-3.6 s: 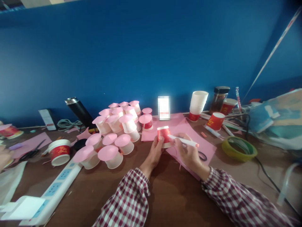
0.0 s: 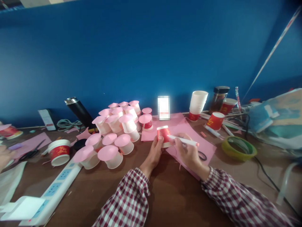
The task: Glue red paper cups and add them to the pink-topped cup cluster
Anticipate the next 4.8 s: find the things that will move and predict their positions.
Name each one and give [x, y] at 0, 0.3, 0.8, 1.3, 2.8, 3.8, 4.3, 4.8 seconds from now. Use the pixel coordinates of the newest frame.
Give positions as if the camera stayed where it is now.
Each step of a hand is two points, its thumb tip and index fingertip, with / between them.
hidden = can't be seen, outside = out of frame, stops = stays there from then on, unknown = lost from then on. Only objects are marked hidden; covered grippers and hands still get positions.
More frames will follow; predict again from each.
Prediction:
left hand: [162, 136]/[166, 135] [162, 136]/[166, 134] [162, 136]/[166, 134] [162, 136]/[166, 135] [159, 134]/[164, 134] [158, 134]/[163, 134] [156, 133]/[162, 133] [155, 131]/[165, 133]
right hand: [175, 138]/[174, 138] [175, 138]/[173, 138] [176, 137]/[175, 137] [175, 139]/[174, 140] [177, 136]/[174, 132] [179, 136]/[175, 131] [176, 137]/[173, 131] [175, 138]/[172, 132]

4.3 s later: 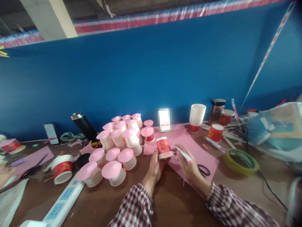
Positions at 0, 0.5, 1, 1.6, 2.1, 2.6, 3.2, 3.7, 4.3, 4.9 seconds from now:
white marker pen with orange end: [184, 154] [183, 154] [184, 154] [186, 156] [185, 159] [184, 159] [183, 162] stops
right hand: [179, 152]/[175, 145] [177, 153]/[174, 146] [178, 152]/[175, 145] [181, 155]/[175, 150] [177, 156]/[175, 156] [176, 158]/[175, 160] [175, 160]/[173, 162] stops

